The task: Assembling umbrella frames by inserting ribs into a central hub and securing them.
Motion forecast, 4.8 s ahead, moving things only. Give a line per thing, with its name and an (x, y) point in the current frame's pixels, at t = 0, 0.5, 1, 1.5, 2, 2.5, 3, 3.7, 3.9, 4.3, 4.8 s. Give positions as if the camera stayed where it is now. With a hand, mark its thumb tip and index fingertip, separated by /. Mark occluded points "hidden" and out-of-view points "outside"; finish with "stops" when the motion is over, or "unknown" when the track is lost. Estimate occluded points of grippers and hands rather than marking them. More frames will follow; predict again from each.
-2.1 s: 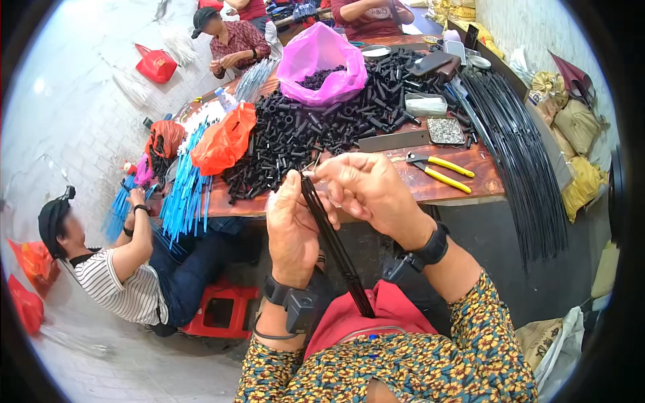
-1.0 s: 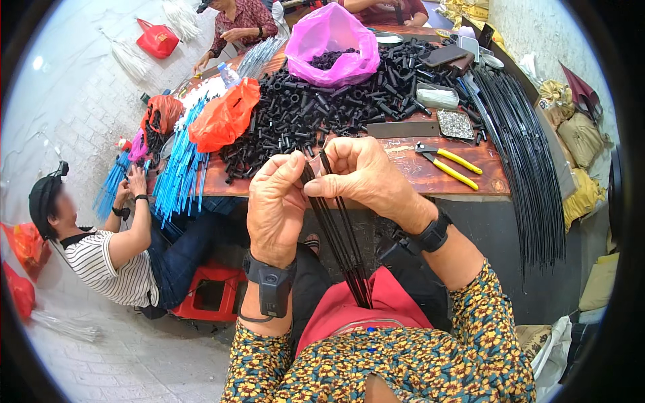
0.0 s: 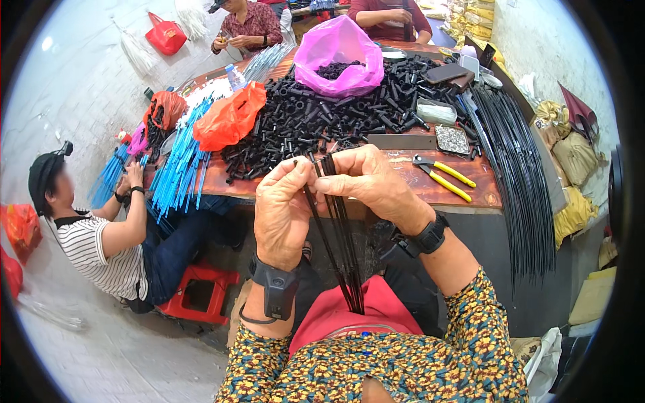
bundle of black umbrella ribs: (340, 234) (342, 226) (353, 218) (371, 205) (374, 204) (376, 203) (362, 225) (352, 234) stops
black plastic umbrella hub: hidden hidden hidden hidden (334, 156) (327, 130) (338, 135) (326, 148) (327, 145) stops
left hand: (300, 160)/(308, 163) (301, 159)/(305, 155) (339, 161)/(338, 145) (324, 173)/(323, 168) (333, 162)/(329, 154) (319, 132)/(321, 127) (327, 125)/(344, 122) (315, 136)/(315, 134) (316, 131)/(318, 130) (313, 127)/(320, 128) (317, 128)/(317, 136)
right hand: (318, 180)/(323, 193) (321, 169)/(333, 187) (348, 156)/(340, 160) (374, 145)/(368, 155) unknown

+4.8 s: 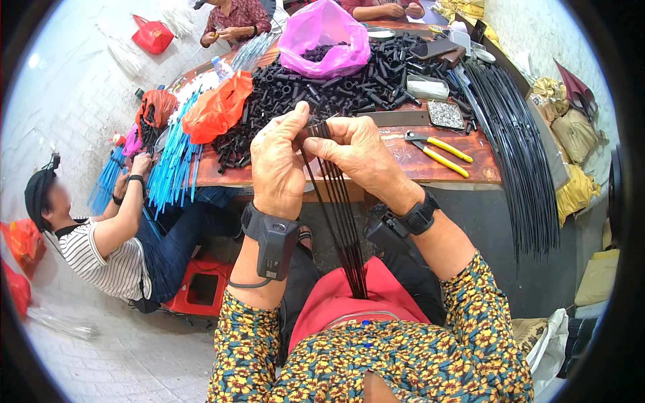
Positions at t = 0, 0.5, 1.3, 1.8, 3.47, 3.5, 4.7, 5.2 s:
bundle of black umbrella ribs: (339, 212) (338, 209) (340, 214) (335, 222) (336, 227) (339, 222) (334, 226) (317, 208)
black plastic umbrella hub: (309, 122) (310, 119) (306, 131) (297, 145) (302, 147) (305, 146) (322, 147) (292, 118)
left hand: (297, 108)/(298, 116) (298, 108)/(307, 115) (298, 136)/(309, 119) (284, 153)/(302, 130) (287, 147)/(297, 146) (292, 148)/(302, 146) (320, 155)/(335, 130) (301, 129)/(302, 110)
right hand: (307, 144)/(316, 154) (308, 144)/(324, 152) (314, 144)/(323, 167) (305, 166)/(328, 178) (307, 165)/(320, 163) (308, 165)/(320, 164) (325, 167)/(318, 174) (310, 198)/(289, 175)

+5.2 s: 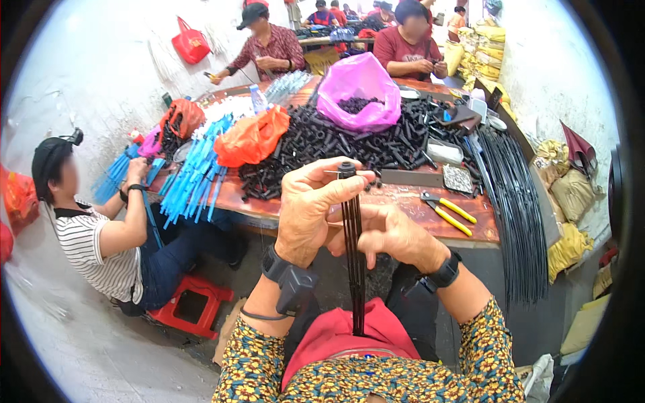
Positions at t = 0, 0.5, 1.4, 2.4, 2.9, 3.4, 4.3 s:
bundle of black umbrella ribs: (355, 250) (346, 252) (360, 275) (396, 284) (350, 290) (346, 278) (354, 286)
black plastic umbrella hub: (347, 169) (335, 199) (348, 236) (371, 267) (316, 264) (327, 243) (333, 273)
yellow-handled pliers: (443, 208) (443, 208) (443, 208) (443, 208) (434, 220) (375, 254) (383, 277)
left hand: (355, 181)/(356, 164) (356, 222)/(366, 204) (346, 235)/(352, 247) (359, 247)/(371, 232) (302, 254)/(327, 268) (312, 229)/(342, 224) (358, 288)/(346, 250)
right hand: (353, 241)/(329, 217) (333, 264)/(333, 261) (358, 230)/(364, 255) (385, 264)/(384, 277) (437, 236)/(439, 223) (380, 270)/(372, 241) (393, 313)/(372, 295)

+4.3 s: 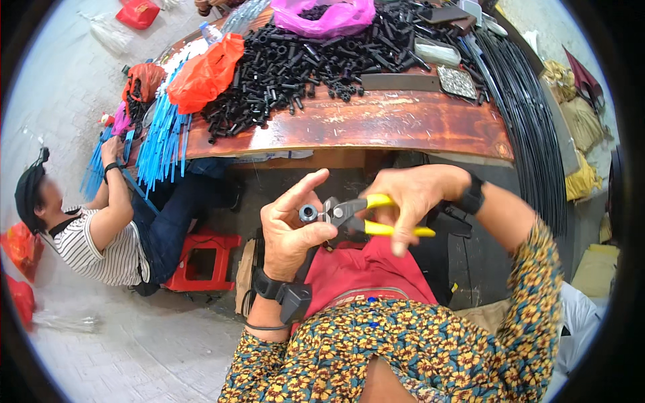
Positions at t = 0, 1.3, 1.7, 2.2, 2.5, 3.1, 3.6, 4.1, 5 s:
bundle of black umbrella ribs: (338, 228) (349, 229) (346, 232) (328, 227) (327, 228) (326, 215) (360, 199) (367, 190) (349, 216)
black plastic umbrella hub: (308, 214) (318, 209) (318, 200) (304, 177) (303, 179) (298, 170) (335, 174) (335, 164) (330, 169)
yellow-handled pliers: (371, 215) (388, 191) (381, 203) (366, 184) (364, 184) (428, 129) (445, 63) (438, 65) (423, 103)
left hand: (339, 233)/(325, 179) (354, 218)/(348, 181) (355, 217)/(348, 182) (264, 151)/(335, 162) (263, 152)/(334, 163) (260, 146)/(317, 162) (323, 171)/(353, 186) (317, 162)/(352, 181) (313, 163)/(350, 147)
right hand: (392, 256)/(367, 232) (417, 194)/(403, 167) (405, 213)/(406, 182) (384, 202)/(372, 153) (391, 190)/(373, 147) (423, 150)/(428, 132) (457, 81)/(456, 76) (449, 80)/(449, 76) (382, 140)/(375, 123)

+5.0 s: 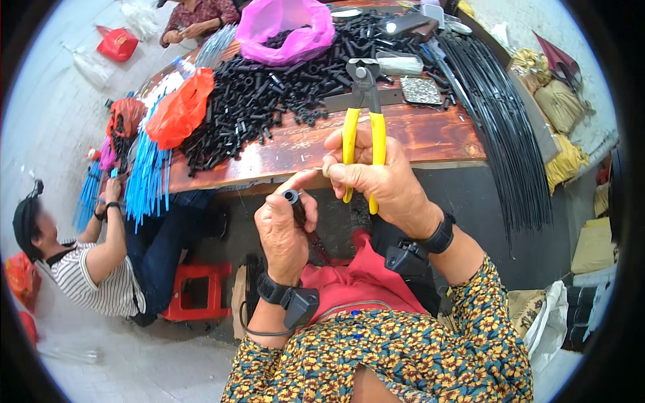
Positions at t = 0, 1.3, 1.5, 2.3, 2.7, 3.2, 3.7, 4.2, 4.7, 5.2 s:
bundle of black umbrella ribs: (312, 238) (321, 238) (324, 237) (319, 240) (320, 242) (323, 244) (303, 251) stops
black plastic umbrella hub: (290, 196) (275, 207) (280, 205) (289, 198) (293, 199) (299, 203) (277, 213) (273, 216) stops
yellow-handled pliers: (364, 126) (338, 159) (327, 179) (315, 172) (317, 171) (334, 179) (339, 177) (329, 203) stops
left hand: (271, 194)/(310, 173) (311, 201)/(314, 196) (315, 201)/(319, 200) (254, 183)/(286, 161) (259, 181)/(293, 162) (263, 182)/(320, 172) (246, 194)/(294, 174) (239, 197)/(301, 190) stops
right hand: (333, 165)/(327, 149) (325, 194)/(315, 168) (326, 189)/(316, 167) (313, 203)/(302, 168) (315, 204)/(304, 170) (319, 198)/(311, 174) (337, 197)/(340, 177) (362, 204)/(345, 182) (362, 198)/(336, 168) (354, 199)/(347, 182)

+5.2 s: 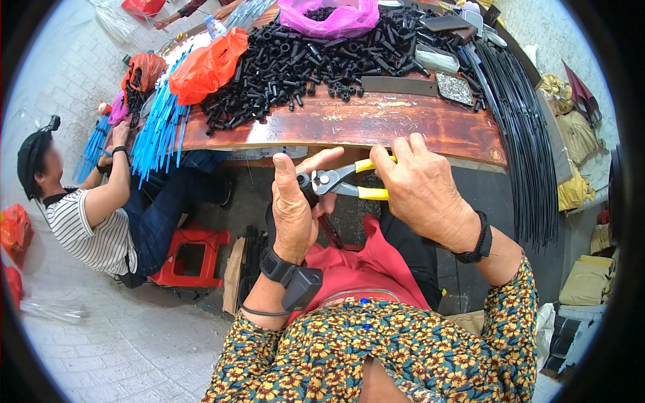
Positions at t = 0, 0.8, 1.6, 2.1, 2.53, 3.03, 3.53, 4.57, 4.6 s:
bundle of black umbrella ribs: (326, 222) (316, 224) (310, 218) (312, 220) (305, 218) (304, 223) (306, 225) (301, 222) (300, 223)
black plastic umbrella hub: (302, 181) (293, 183) (277, 176) (276, 182) (264, 176) (267, 181) (273, 183) (269, 175) (269, 177)
yellow-handled pliers: (360, 180) (352, 180) (339, 175) (335, 179) (323, 177) (328, 176) (330, 177) (329, 184) (331, 183)
left hand: (272, 153)/(337, 156) (261, 157)/(329, 170) (240, 153)/(314, 162) (242, 157)/(315, 168) (229, 156)/(302, 162) (229, 157)/(304, 160) (235, 160)/(307, 161) (232, 152)/(299, 167) (230, 152)/(299, 168)
right hand: (389, 177)/(386, 157) (388, 181)/(388, 168) (373, 175)/(374, 163) (370, 177)/(373, 165) (366, 177)/(364, 163) (369, 177)/(366, 153) (372, 178)/(366, 150) (370, 191)/(359, 165) (371, 191)/(360, 165)

